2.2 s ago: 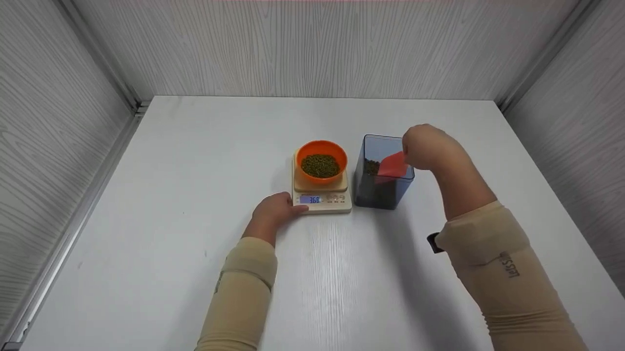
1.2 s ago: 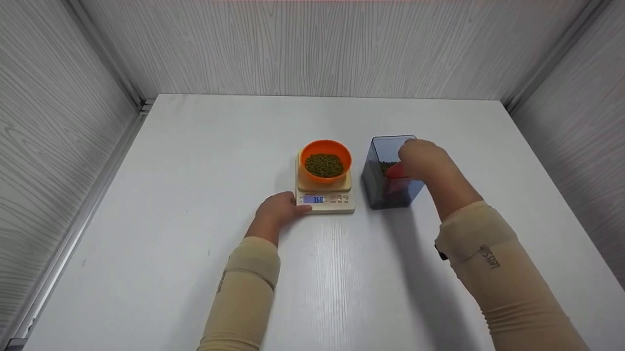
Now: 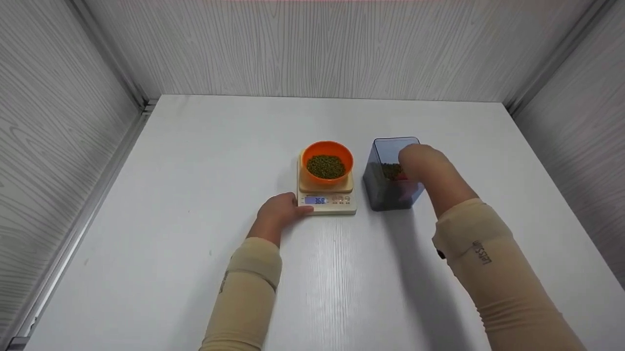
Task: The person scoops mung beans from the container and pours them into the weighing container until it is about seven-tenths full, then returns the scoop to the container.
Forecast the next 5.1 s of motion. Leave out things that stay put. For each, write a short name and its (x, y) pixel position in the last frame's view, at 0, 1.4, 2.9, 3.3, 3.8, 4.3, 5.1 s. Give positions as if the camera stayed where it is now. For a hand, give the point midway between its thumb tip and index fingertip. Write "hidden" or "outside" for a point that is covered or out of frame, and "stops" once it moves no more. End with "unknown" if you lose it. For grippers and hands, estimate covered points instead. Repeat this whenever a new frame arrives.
red plastic scoop: (403, 182) (391, 180) (386, 176) (385, 172) (385, 167) (387, 166) (392, 163)
right hand: (405, 177) (395, 170) (388, 172) (389, 169) (389, 166) (398, 160) (406, 158)

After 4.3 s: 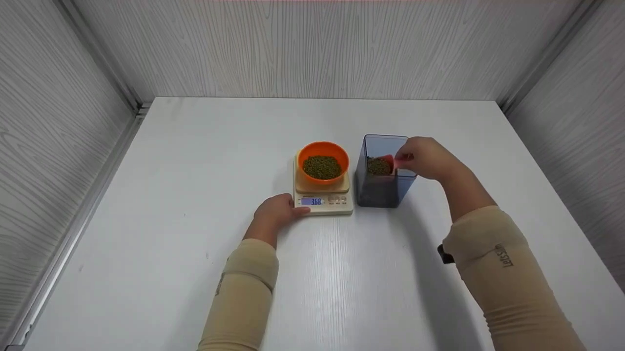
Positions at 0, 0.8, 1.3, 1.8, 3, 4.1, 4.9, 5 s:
red plastic scoop: (383, 166) (388, 163) (390, 163) (392, 163) (393, 157) (366, 145) (360, 144) (360, 143)
right hand: (393, 160) (402, 157) (404, 158) (408, 159) (410, 154) (383, 142) (377, 140) (376, 139)

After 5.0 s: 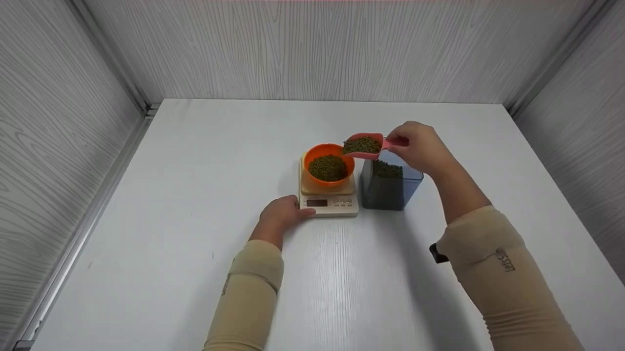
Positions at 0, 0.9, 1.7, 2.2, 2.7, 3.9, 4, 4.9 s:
red plastic scoop: (365, 145) (362, 143) (355, 144) (355, 147) (358, 148) (402, 152) (401, 157) (390, 171)
right hand: (382, 141) (378, 138) (370, 140) (370, 141) (373, 143) (418, 140) (415, 147) (396, 161)

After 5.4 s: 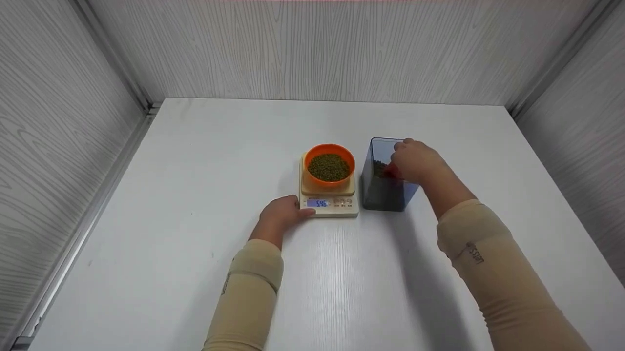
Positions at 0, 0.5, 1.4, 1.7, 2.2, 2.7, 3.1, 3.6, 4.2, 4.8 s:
right hand: (397, 163) (398, 167) (390, 172) (392, 174) (388, 173) (388, 172) (393, 168) (401, 166) (408, 164) (413, 164)

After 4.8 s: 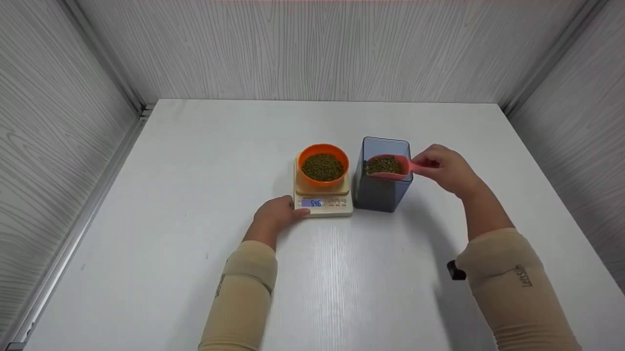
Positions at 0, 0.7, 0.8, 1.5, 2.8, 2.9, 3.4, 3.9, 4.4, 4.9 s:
red plastic scoop: (390, 167) (393, 166) (394, 166) (385, 150) (361, 149) (361, 149) (362, 148) (357, 146) (353, 146) (350, 144)
right hand: (406, 163) (411, 165) (411, 166) (402, 149) (377, 145) (377, 145) (378, 144) (372, 142) (368, 141) (365, 139)

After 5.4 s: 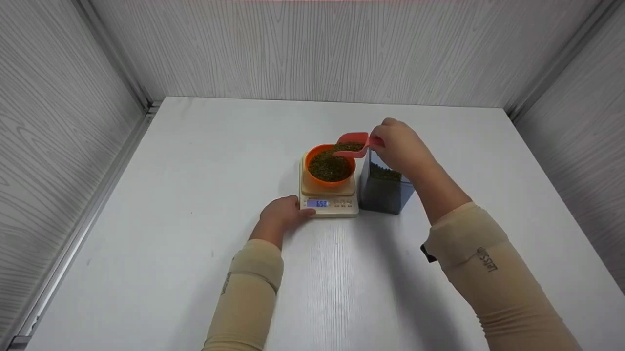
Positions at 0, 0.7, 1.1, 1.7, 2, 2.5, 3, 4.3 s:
red plastic scoop: (353, 145) (346, 145) (345, 149) (348, 156) (353, 154) (385, 144) (397, 153) (385, 186)
right hand: (365, 141) (361, 140) (359, 145) (364, 149) (369, 146) (402, 135) (415, 143) (391, 174)

